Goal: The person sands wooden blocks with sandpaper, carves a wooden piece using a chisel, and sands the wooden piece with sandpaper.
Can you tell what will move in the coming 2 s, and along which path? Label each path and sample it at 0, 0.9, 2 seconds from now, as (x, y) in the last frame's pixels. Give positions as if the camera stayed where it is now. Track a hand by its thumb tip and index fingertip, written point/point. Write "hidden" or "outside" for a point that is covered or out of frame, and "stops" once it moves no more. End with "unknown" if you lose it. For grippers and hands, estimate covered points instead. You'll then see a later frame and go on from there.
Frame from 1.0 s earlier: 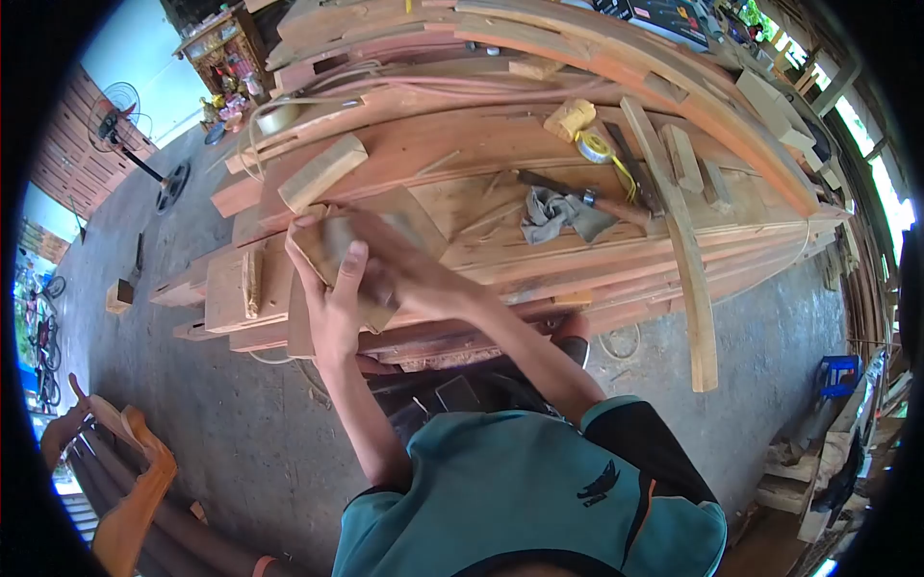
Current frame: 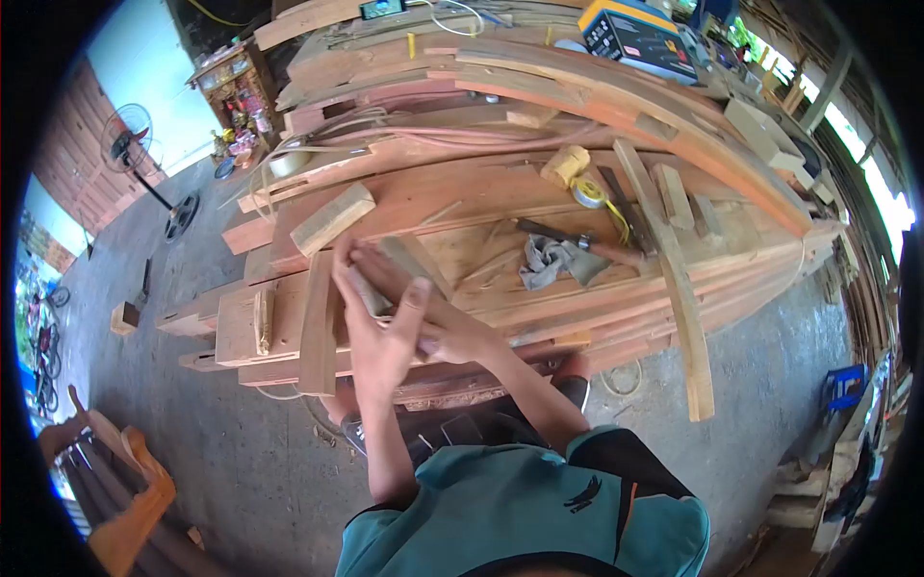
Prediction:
flat wooden block: (384, 293) (397, 268) (369, 292)
piece of sandpaper: (370, 288) hidden (392, 280)
left hand: (414, 279)/(349, 231) (430, 257)/(374, 224) (351, 251)/(313, 242)
right hand: (395, 302)/(376, 261) (432, 269)/(422, 251) (409, 296)/(395, 263)

